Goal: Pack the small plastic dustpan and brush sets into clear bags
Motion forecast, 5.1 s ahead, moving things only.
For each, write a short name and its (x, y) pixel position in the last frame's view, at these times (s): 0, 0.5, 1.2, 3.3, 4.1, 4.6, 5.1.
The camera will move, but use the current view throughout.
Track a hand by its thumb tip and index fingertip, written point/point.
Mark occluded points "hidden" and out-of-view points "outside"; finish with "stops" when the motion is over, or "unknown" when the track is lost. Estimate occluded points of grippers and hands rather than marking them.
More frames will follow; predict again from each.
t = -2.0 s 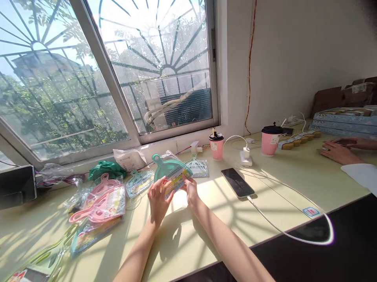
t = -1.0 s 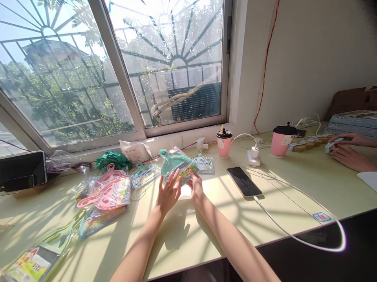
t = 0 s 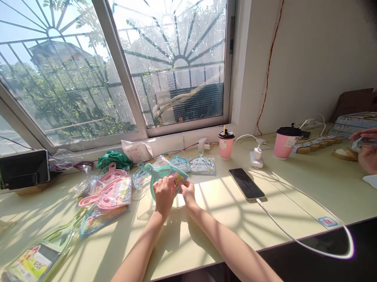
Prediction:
teal dustpan and brush set: (166, 177) (176, 169) (189, 165) (163, 169) (175, 172) (180, 172) (185, 168)
clear plastic bag: hidden hidden (174, 192) (168, 170) (176, 174) (182, 174) (185, 171)
left hand: (169, 181)/(174, 181) (177, 184)/(176, 180) (183, 182)/(187, 191) (159, 178)/(154, 179) (172, 185)/(170, 180) unknown
right hand: (175, 178)/(178, 182) (185, 171)/(185, 175) (200, 165)/(199, 164) (190, 173)/(184, 170) (187, 170)/(189, 175) (194, 170)/(194, 164) (194, 168)/(197, 171)

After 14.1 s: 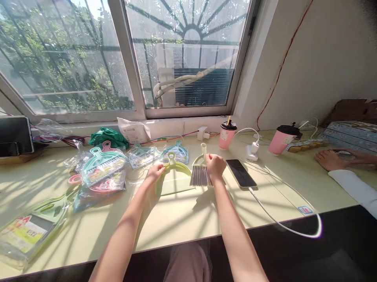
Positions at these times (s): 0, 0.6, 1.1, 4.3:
lime green dustpan: (175, 175) (174, 178) (166, 160) (173, 156)
lime green hand brush: (201, 169) (203, 174) (189, 165) (173, 157)
left hand: (165, 164)/(165, 169) (161, 167)/(160, 170) (155, 155)/(158, 155) (171, 156)/(167, 154)
right hand: (209, 155)/(205, 162) (210, 164)/(209, 166) (192, 149)/(195, 153) (179, 158)/(187, 164)

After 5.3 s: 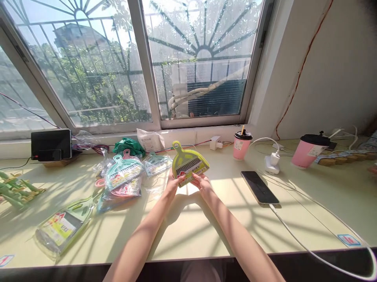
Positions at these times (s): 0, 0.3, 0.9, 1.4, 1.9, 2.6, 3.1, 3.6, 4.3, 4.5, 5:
lime green dustpan: (188, 161) (193, 162) (203, 158) (197, 160) (196, 162) (186, 176) (183, 174) (189, 164) (190, 160) stops
lime green hand brush: (188, 163) (193, 162) (203, 159) (198, 161) (196, 162) (187, 176) (184, 174) (189, 164) (190, 163) (192, 162) (193, 161)
yellow printed label card: (193, 171) (196, 170) (206, 167) (201, 168) (200, 170) (193, 181) (190, 180) (193, 172) (198, 171) (199, 170) (199, 168)
clear plastic bag: (156, 186) (156, 186) (167, 177) (168, 178) (170, 177) (165, 172) (173, 163) (187, 157) (192, 158) stops
left hand: (187, 175)/(181, 166) (175, 165)/(173, 162) (182, 174)/(179, 181) (180, 181)/(178, 184) (178, 180)/(178, 181) (157, 168)/(161, 167) (176, 172)/(178, 163) (177, 161)/(181, 163) (190, 171)/(190, 165) (191, 173)/(187, 161) (193, 173)/(174, 161)
right hand: (189, 171)/(192, 172) (194, 169)/(199, 170) (202, 167)/(209, 167) (197, 167)/(202, 166) (198, 169)/(202, 169) (192, 180)/(196, 174) (187, 178)/(192, 175) (191, 171)/(194, 169) (191, 170)/(194, 171) (193, 169)/(195, 170) (194, 167)/(198, 170)

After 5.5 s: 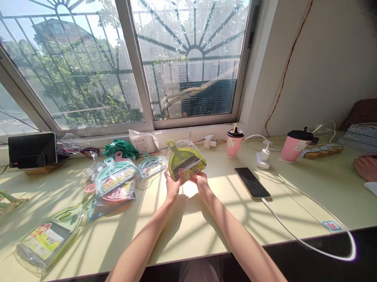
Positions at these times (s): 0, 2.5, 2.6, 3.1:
right hand: (187, 169)/(190, 169) (191, 166)/(195, 167) (191, 166)/(196, 167) (194, 161)/(197, 165)

